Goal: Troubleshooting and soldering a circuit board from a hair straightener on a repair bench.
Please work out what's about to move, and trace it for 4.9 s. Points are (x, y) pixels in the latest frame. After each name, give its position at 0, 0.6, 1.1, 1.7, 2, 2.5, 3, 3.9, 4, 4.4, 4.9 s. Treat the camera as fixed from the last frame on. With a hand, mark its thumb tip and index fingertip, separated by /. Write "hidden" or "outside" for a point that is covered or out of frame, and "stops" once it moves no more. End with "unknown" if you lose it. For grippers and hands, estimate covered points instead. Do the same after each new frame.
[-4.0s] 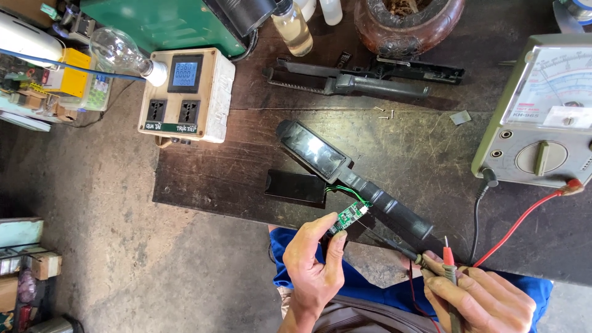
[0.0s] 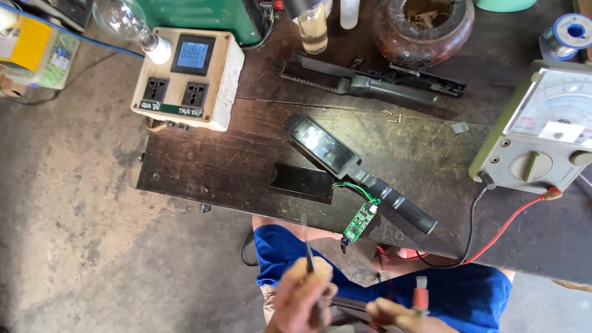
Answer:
small green circuit board: (360, 222) (363, 220) (365, 216) (367, 216) (367, 215) (368, 216) (368, 216) (374, 222) (381, 223) (388, 224) (387, 225)
red multimeter probe: (420, 305) (445, 269) (439, 244) (434, 228) (433, 226) (434, 225) (433, 224) (446, 278) (440, 290) (423, 292) (412, 282)
black multimeter probe: (314, 291) (310, 283) (336, 283) (332, 283) (331, 283) (332, 283) (330, 285) (337, 281) (343, 283) (325, 258) (325, 228)
left hand: (332, 291)/(332, 275) (342, 255)/(333, 257) (361, 257)/(362, 243) (357, 257)/(360, 248) (358, 257)/(359, 248) (358, 257)/(359, 248) (359, 256)/(359, 247) (367, 255)/(365, 248) (374, 254)/(371, 246) (382, 235)/(382, 220) (383, 226)/(384, 215)
right hand: (385, 293)/(370, 306) (428, 259)/(407, 247) (396, 233)/(399, 226) (392, 225)/(384, 223) (391, 224)/(383, 227) (391, 224)/(388, 220) (390, 224)/(385, 222) (407, 259)/(415, 250) (408, 271)/(417, 265) (401, 269)/(411, 264) (398, 254)/(405, 248)

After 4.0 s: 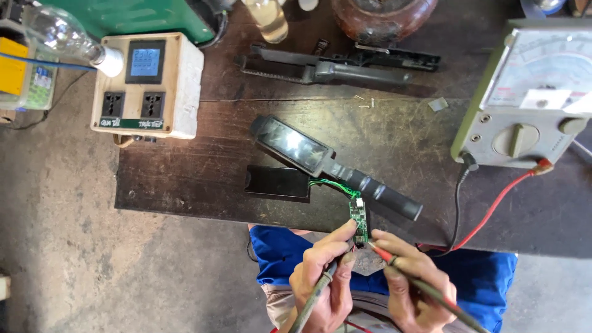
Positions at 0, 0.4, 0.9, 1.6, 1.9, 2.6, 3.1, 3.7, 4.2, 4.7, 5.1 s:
red multimeter probe: (424, 287) (405, 291) (393, 282) (393, 273) (414, 269) (409, 263) stops
black multimeter probe: (316, 292) (294, 270) (293, 237) (281, 212) (278, 206) (278, 209) (278, 207) (280, 207) (290, 203) (296, 198) (299, 200)
left hand: (347, 259)/(346, 248) (352, 238)/(355, 220) (354, 227)/(357, 213) (341, 214)/(348, 208) (341, 212)/(346, 207) (340, 211)/(347, 206) (341, 210)/(346, 205) (343, 210)/(347, 205) (349, 211)/(350, 209) (353, 207)/(354, 211) (355, 208)/(356, 211)
right hand: (389, 269)/(398, 262) (381, 268)/(391, 262) (378, 252)/(383, 246) (375, 243)/(384, 240) (384, 234)/(390, 230) (382, 234)/(389, 232) (382, 233)/(386, 231) (380, 233)/(388, 232) (382, 234)/(389, 235) (387, 235)/(387, 233) (387, 236)/(387, 233)

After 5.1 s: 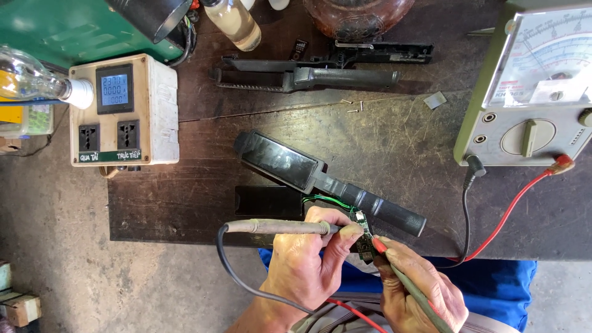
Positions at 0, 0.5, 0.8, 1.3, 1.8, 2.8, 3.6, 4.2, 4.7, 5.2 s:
small green circuit board: (364, 236) (364, 235) (365, 235) (366, 237) (360, 239) (363, 238) (365, 237) (349, 243) stops
red multimeter probe: (411, 286) (410, 284) (410, 283) (415, 286) (410, 287) (410, 285) (437, 283) (445, 252) (441, 247) (440, 244)
black multimeter probe: (287, 227) (288, 227) (287, 227) (264, 257) (269, 245) (272, 237) (274, 280) (329, 313) (330, 315) (336, 316)
left hand: (349, 232)/(352, 232) (352, 231)/(351, 231) (351, 230)/(352, 232) (334, 245)/(345, 226) (334, 239)/(343, 226) (337, 235)/(345, 227) (343, 252)/(347, 231) (351, 287)/(345, 270) (353, 284)/(344, 269) (355, 278)/(348, 269)
right hand: (389, 257)/(388, 253) (386, 255)/(390, 253) (386, 255)/(393, 254) (383, 254)/(394, 255) (377, 255)/(388, 253) (380, 251)/(388, 250) (397, 252)/(404, 242) (393, 240)/(395, 235) (390, 239)/(393, 233) (387, 235)/(390, 232)

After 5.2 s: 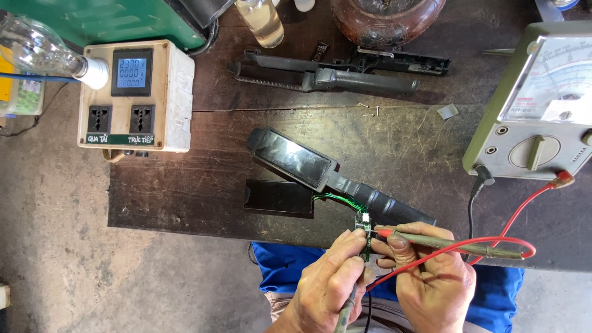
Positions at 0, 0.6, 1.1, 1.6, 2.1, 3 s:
small green circuit board: (364, 236) (365, 235) (365, 235) (362, 237) (347, 249) (352, 241)
red multimeter probe: (448, 244) (447, 242) (446, 242) (460, 262) (444, 290) (417, 271)
black multimeter probe: (347, 307) (348, 306) (348, 305) (327, 302) (280, 307) (261, 253)
left hand: (366, 272)/(360, 262) (368, 273)/(362, 261) (371, 270)/(361, 261) (350, 282)/(353, 262) (293, 282)/(293, 248) (310, 237)/(321, 229)
right hand: (396, 233)/(398, 231) (395, 233)/(394, 231) (394, 232)/(393, 233) (406, 241)/(405, 237) (407, 268)/(415, 256) (376, 242)/(383, 235)

